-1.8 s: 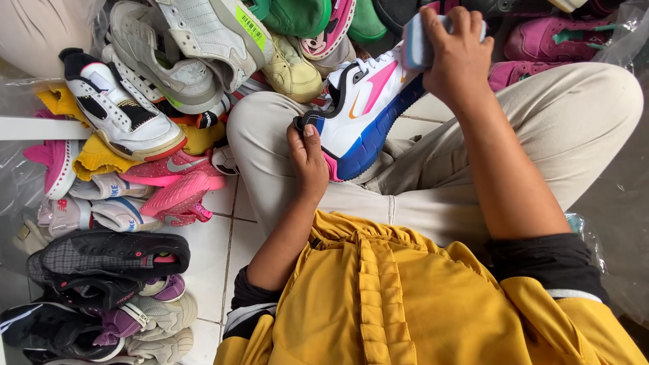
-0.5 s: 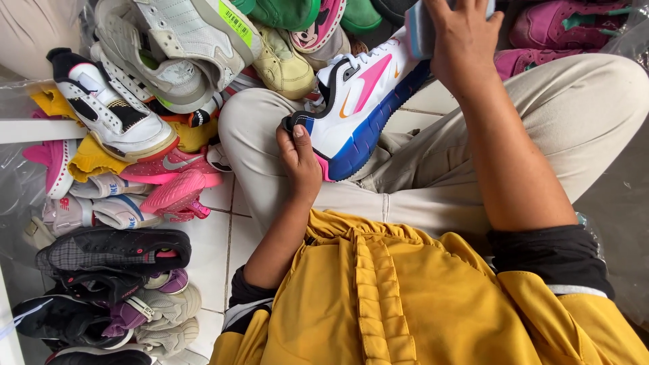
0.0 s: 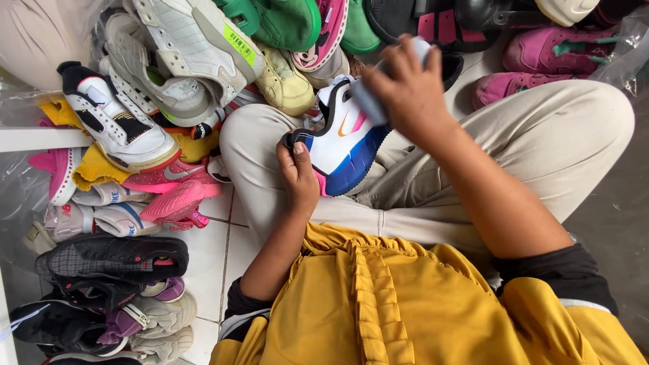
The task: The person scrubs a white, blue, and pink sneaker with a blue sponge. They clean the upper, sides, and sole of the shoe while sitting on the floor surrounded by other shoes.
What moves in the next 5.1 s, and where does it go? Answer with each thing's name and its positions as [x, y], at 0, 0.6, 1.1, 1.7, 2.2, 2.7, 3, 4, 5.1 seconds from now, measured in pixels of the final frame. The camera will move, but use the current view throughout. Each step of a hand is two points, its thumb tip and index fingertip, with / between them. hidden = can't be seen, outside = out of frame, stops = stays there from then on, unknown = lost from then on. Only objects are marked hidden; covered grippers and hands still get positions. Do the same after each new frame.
white, blue and pink sneaker: [347, 137] [366, 122] [373, 108] [360, 80] [365, 69] [379, 64] [362, 73] [367, 76] [374, 106]
blue layered sponge: [383, 86] [417, 57] [430, 44] [431, 45] [433, 31] [439, 34] [420, 53] [422, 51] [244, 165]
left hand: [297, 147]/[297, 135] [334, 115]/[326, 103] [362, 117]/[340, 125] [381, 127]/[370, 122] [323, 129]/[319, 115] [361, 108]/[344, 50] [339, 92]/[343, 69] [344, 66]/[324, 46] [200, 180]/[181, 153]
right hand: [380, 89]/[365, 64] [427, 72]/[416, 33] [438, 75]/[441, 17] [414, 66]/[464, 22] [416, 66]/[471, 3] [437, 43]/outside [419, 57]/[433, 18] [419, 57]/[440, 17] [243, 204]/[255, 124]

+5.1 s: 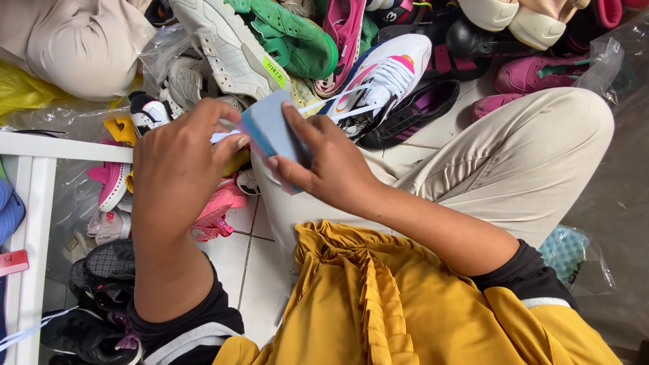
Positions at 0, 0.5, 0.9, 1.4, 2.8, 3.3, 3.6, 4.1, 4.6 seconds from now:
white, blue and pink sneaker: [377, 86] [350, 100] [381, 89] [370, 95] [383, 94] [413, 56] [410, 66] [412, 63] [417, 65]
blue layered sponge: [277, 134] [365, 95] [321, 117] [416, 74] [475, 47] [459, 19] [438, 30] [453, 14] [411, 54]
left hand: [242, 145]/[232, 119] [242, 153]/[249, 144] [257, 163]/[263, 162] [353, 117]/[345, 91] [352, 147]/[344, 136] [386, 125]/[388, 133] [395, 140]/[381, 139] [390, 103]/[391, 58] [394, 107]/[383, 76]
right hand: [274, 163]/[287, 105] [357, 119]/[374, 74] [333, 137]/[315, 104] [408, 101]/[431, 55] [478, 48]/[494, 21] [455, 29]/outside [436, 51]/[451, 7] [443, 42]/outside [401, 83]/[415, 35]

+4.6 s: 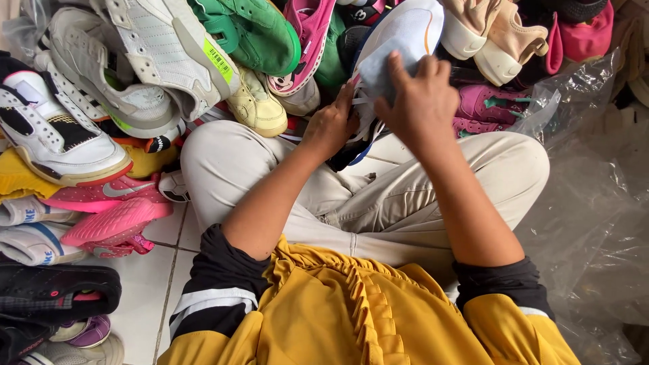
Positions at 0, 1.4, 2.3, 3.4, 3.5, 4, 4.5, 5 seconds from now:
white, blue and pink sneaker: [385, 76] [388, 75] [388, 79] [385, 79] [385, 79] [391, 72] [384, 79] [397, 68]
blue layered sponge: [388, 71] [407, 118] [401, 132] outside outside [357, 36] outside [333, 78]
left hand: [356, 116]/[349, 82] [359, 116]/[350, 83] [355, 114]/[355, 80] [359, 122]/[350, 78] [359, 121]/[350, 79] [361, 123]/[353, 76] [358, 122]/[351, 76] [359, 126]/[354, 108]
right hand: [374, 100]/[395, 51] [408, 122]/[422, 86] [399, 134]/[409, 111] [404, 7]/outside [409, 12]/outside [354, 61]/[367, 50] [402, 3]/outside [325, 68]/[345, 76]

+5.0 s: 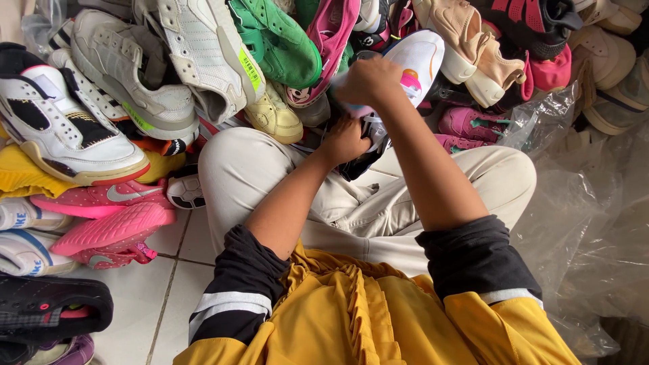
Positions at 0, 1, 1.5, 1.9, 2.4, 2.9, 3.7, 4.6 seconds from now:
white, blue and pink sneaker: [401, 89] [394, 92] [390, 100] [391, 99] [390, 100] [389, 98] [392, 98] [385, 98]
blue layered sponge: [350, 93] [387, 87] [441, 63] [415, 91] [436, 41] [397, 98] [389, 94] [435, 87]
left hand: [365, 140]/[360, 124] [364, 141]/[360, 98] [368, 141]/[357, 98] [368, 142]/[356, 97] [368, 140]/[357, 97] [368, 143]/[357, 97] [366, 152]/[347, 105] [358, 137]/[346, 91]
right hand: [344, 84]/[360, 92] [373, 101]/[390, 73] [433, 71]/[453, 42] [405, 105]/[421, 72] [418, 61]/[444, 23] [384, 118]/[399, 84] [382, 117]/[390, 80] [433, 87]/[438, 79]

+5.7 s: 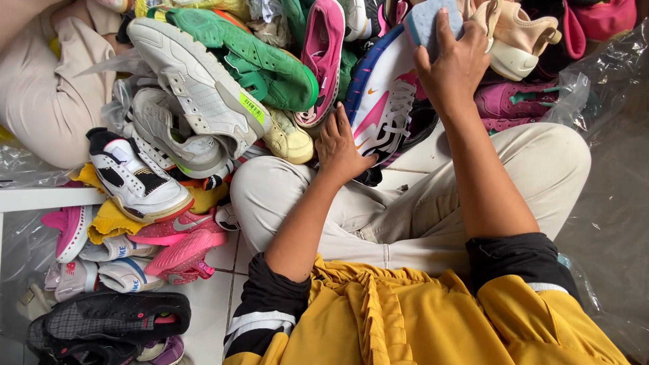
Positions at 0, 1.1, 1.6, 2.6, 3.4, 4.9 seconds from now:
blue layered sponge: [433, 27] [431, 32] [371, 69] [432, 42] [357, 132] [351, 126]
left hand: [379, 156]/[337, 104] [378, 156]/[337, 104] [375, 155]/[337, 105] [373, 152]/[333, 103] [364, 150]/[333, 105] [367, 151]/[333, 106]
right hand: [420, 49]/[444, 9] [422, 51]/[439, 14] [372, 97]/[372, 57] [418, 59]/[440, 26] [363, 161]/[356, 131] [359, 139]/[350, 124]

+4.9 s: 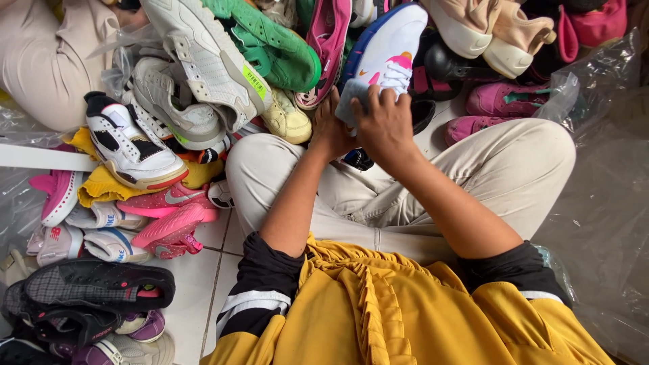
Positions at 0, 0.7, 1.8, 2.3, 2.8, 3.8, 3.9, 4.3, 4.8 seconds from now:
white, blue and pink sneaker: [381, 79] [375, 82] [375, 86] [378, 91] [385, 94] [382, 74] [380, 71] [367, 57] [358, 60]
blue layered sponge: [354, 103] [414, 47] [401, 60] [400, 64] [408, 62] [365, 129] [368, 120] [374, 59] [372, 65]
left hand: [366, 134]/[336, 86] [371, 144]/[334, 89] [362, 135]/[334, 90] [360, 123]/[337, 123] [363, 125]/[349, 127] [346, 98]/[337, 126] [337, 89]/[333, 116] [328, 67]/[312, 73] [323, 73]/[309, 70]
right hand: [360, 117]/[353, 101] [404, 66]/[423, 37] [394, 84]/[404, 49] [397, 88]/[405, 53] [400, 87]/[414, 52] [375, 156]/[365, 125] [381, 142]/[371, 110] [371, 92]/[372, 52] [369, 91]/[372, 57]

